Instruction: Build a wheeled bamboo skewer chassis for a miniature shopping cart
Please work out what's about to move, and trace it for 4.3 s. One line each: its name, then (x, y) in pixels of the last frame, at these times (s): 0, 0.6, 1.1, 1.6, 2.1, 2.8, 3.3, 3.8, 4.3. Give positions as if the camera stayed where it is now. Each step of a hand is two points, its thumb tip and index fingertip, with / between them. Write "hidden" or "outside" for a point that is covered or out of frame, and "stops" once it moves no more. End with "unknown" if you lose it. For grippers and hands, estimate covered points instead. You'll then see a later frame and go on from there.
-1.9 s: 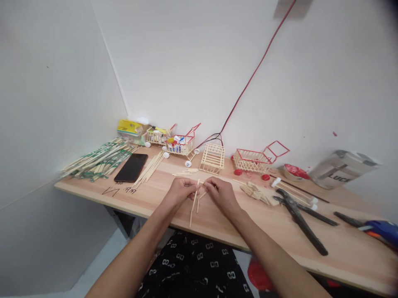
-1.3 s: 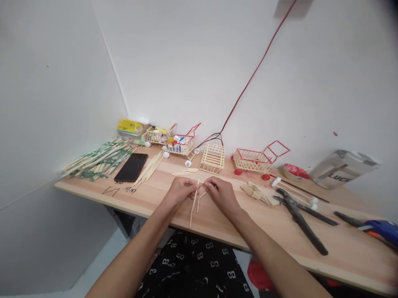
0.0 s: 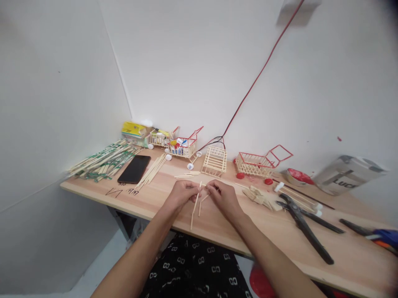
left hand: (204, 189)/(203, 191) (203, 186)/(203, 191) (199, 182)/(199, 184) (200, 183)/(201, 186) (199, 185)/(200, 191) (199, 185)/(196, 194) (206, 185)/(203, 185) (203, 185)/(201, 185) (208, 183)/(205, 183)
right hand: (209, 186)/(208, 191) (210, 187)/(209, 191) (209, 187)/(208, 190) (209, 186)/(207, 189) (207, 187)/(206, 191) (206, 187)/(205, 192) (208, 188)/(205, 189) (223, 178)/(217, 177) (212, 185)/(209, 188)

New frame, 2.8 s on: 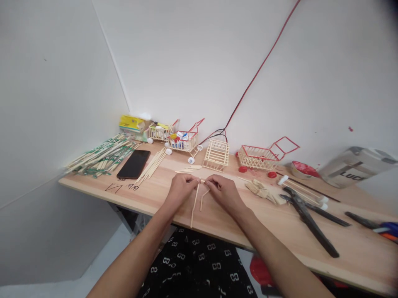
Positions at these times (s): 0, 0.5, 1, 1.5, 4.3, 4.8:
blue hot glue gun: (389, 229) (389, 229) (389, 229) (389, 229) hidden (253, 185)
left hand: (200, 179)/(196, 189) (207, 180)/(203, 179) (204, 179)/(201, 180) (209, 178)/(206, 177) stops
right hand: (207, 182)/(206, 186) (210, 182)/(206, 184) (225, 172)/(218, 171) (213, 180)/(210, 182) unknown

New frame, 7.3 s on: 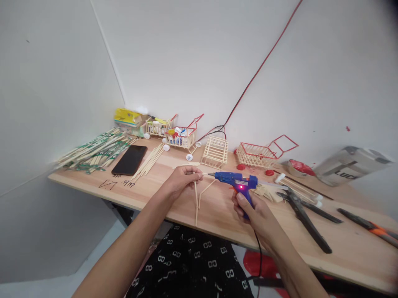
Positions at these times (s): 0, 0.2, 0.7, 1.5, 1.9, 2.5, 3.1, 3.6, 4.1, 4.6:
blue hot glue gun: (239, 183) (239, 183) (239, 183) (238, 184) (238, 184) (236, 184) (236, 182) (232, 181) (229, 181) (232, 178)
right hand: (236, 194)/(235, 200) (236, 193)/(235, 200) (236, 194)/(236, 201) (237, 194)/(236, 201) (236, 195)/(236, 202) (236, 194)/(236, 201) (237, 192)/(238, 198) (237, 189)/(239, 198) (236, 190)/(235, 196) (237, 186)/(236, 192)

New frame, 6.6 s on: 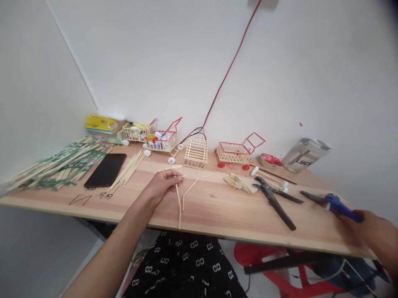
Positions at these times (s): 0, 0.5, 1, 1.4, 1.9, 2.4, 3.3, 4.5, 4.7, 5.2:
bent bamboo skewer with short crosspiece: (179, 200) (179, 200) (178, 199) (172, 199) (168, 199) (171, 200) (179, 198) stops
bent bamboo skewer: (189, 190) (189, 190) (189, 190) (189, 190) (194, 193) (195, 198) (191, 198) stops
left hand: (185, 179)/(182, 178) (184, 179)/(182, 178) (184, 178)/(181, 178) (176, 179)/(174, 178) (171, 178)/(170, 176) (175, 178)/(173, 177) (184, 177)/(181, 176) stops

